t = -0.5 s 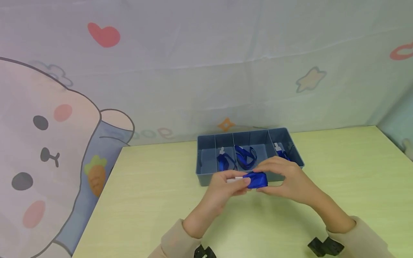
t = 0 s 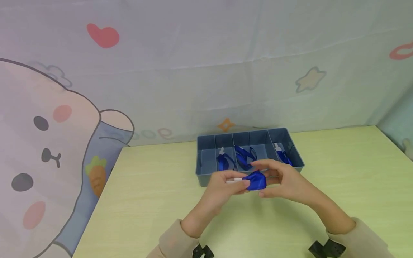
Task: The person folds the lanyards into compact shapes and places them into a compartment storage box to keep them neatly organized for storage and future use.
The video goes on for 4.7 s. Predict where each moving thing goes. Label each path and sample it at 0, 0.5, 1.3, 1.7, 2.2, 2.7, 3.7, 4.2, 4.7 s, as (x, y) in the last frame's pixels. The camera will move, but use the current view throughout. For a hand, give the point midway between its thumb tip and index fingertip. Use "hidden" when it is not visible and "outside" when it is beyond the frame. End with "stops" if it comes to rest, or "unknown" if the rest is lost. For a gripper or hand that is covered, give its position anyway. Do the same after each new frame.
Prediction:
folded blue lanyard with white clip: (254, 181) (254, 186) (246, 182) (244, 182) (243, 184) (237, 178) (229, 165) (223, 157) (211, 150)
left hand: (244, 176) (245, 179) (238, 175) (236, 177) (236, 179) (230, 174) (197, 160) stops
right hand: (251, 176) (251, 174) (245, 174) (242, 176) (240, 177) (233, 173) (229, 158) (222, 153) (212, 146)

